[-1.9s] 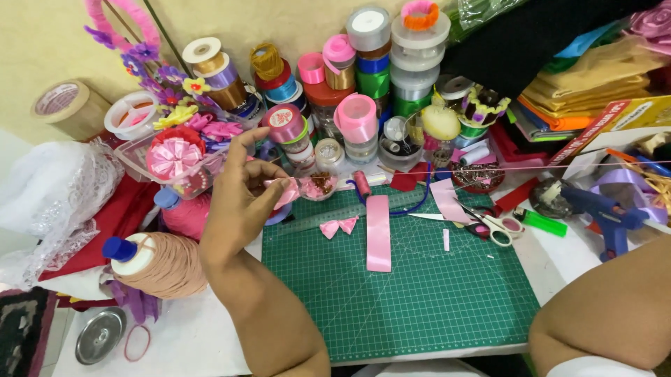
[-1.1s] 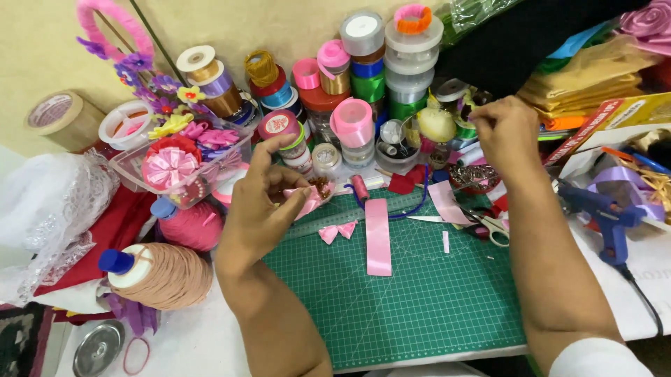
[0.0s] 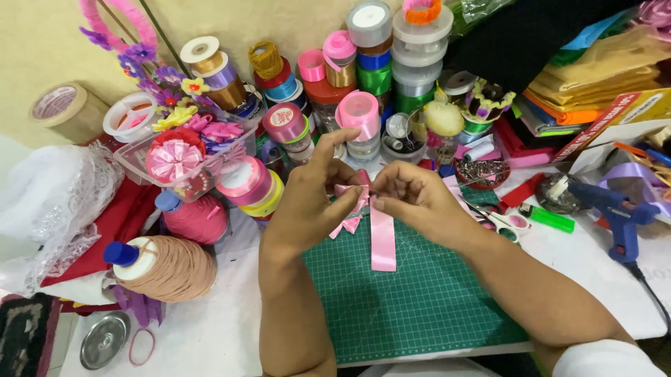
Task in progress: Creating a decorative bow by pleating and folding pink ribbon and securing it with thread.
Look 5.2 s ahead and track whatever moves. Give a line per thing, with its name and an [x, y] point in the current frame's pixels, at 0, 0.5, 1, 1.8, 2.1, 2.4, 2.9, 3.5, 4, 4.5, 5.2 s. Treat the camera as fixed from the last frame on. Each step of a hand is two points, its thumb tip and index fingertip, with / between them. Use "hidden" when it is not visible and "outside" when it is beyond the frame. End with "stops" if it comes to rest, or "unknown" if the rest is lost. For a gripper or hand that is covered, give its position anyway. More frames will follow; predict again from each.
folded pink ribbon bow piece: [354, 196] [369, 197] [397, 147] [386, 149] [384, 151] [391, 156] [396, 160] [396, 153] [399, 152] [398, 153] [383, 172]
needle with pink thread: [371, 194] [382, 189] [391, 177] [407, 155] [404, 156] hidden hidden hidden hidden hidden hidden
left hand: [357, 191]/[360, 131] [374, 193]/[380, 136] [414, 159]/[362, 108] [392, 164]/[362, 108] [392, 164]/[360, 109] [396, 166]/[362, 111] [397, 168]/[363, 109] [392, 164]/[354, 102] [398, 163]/[357, 105] [412, 169]/[363, 106] [391, 179]/[371, 117]
right hand: [374, 205]/[371, 187] [387, 193]/[383, 188] [413, 153]/[413, 151] [413, 159]/[410, 163] [411, 156]/[408, 160] [405, 176]/[399, 153] [401, 169]/[401, 168] [401, 165]/[401, 164] [402, 162]/[403, 162] [412, 158]/[409, 154] [403, 176]/[400, 170]

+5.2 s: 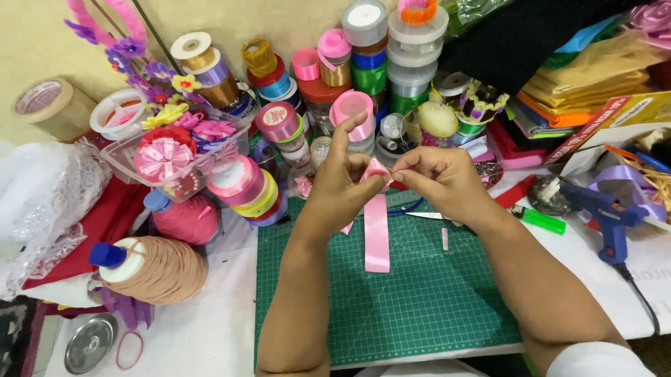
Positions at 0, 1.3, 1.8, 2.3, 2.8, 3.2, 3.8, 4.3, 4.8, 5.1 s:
folded pink ribbon bow piece: [376, 173] [383, 158] [379, 161] [385, 159] [383, 173] [380, 173] [381, 174] [383, 170] [387, 174] [389, 176]
left hand: [384, 180]/[365, 117] [384, 161]/[353, 111] [376, 164]/[344, 110] [370, 171]/[356, 112] [392, 195]/[388, 148] [397, 180]/[389, 137] [394, 181]/[382, 133] [396, 177]/[393, 139] [401, 175]/[406, 162] [400, 177]/[407, 169]
right hand: [397, 176]/[394, 171] [401, 158]/[396, 155] [396, 160]/[388, 158] [403, 160]/[397, 158] [406, 170]/[398, 170] [402, 169]/[393, 171] [404, 174]/[395, 174] [401, 170]/[394, 169] [410, 168]/[399, 163] [412, 165]/[401, 163]

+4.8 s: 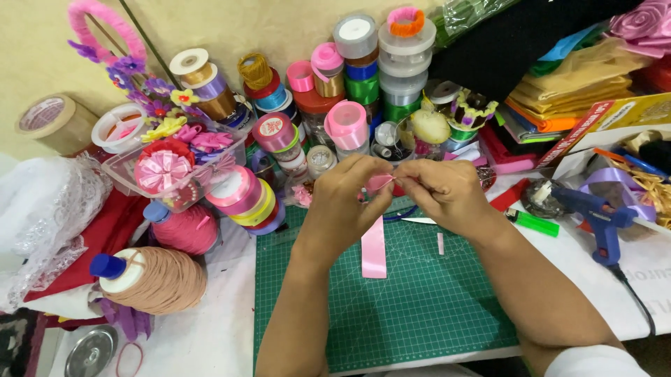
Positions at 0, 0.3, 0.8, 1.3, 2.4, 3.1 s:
folded pink ribbon bow piece: [380, 182] [381, 183] [385, 180] [392, 172] [379, 180] [381, 169]
left hand: [392, 183]/[396, 170] [392, 184]/[397, 177] [388, 182]/[390, 181] [387, 174]/[387, 176] [392, 182]/[390, 182] [382, 170]/[384, 170]
right hand: [402, 175]/[391, 171] [404, 173]/[392, 171] [403, 170]/[394, 168] [398, 177]/[393, 177] [399, 188]/[392, 199] [401, 170]/[390, 172]

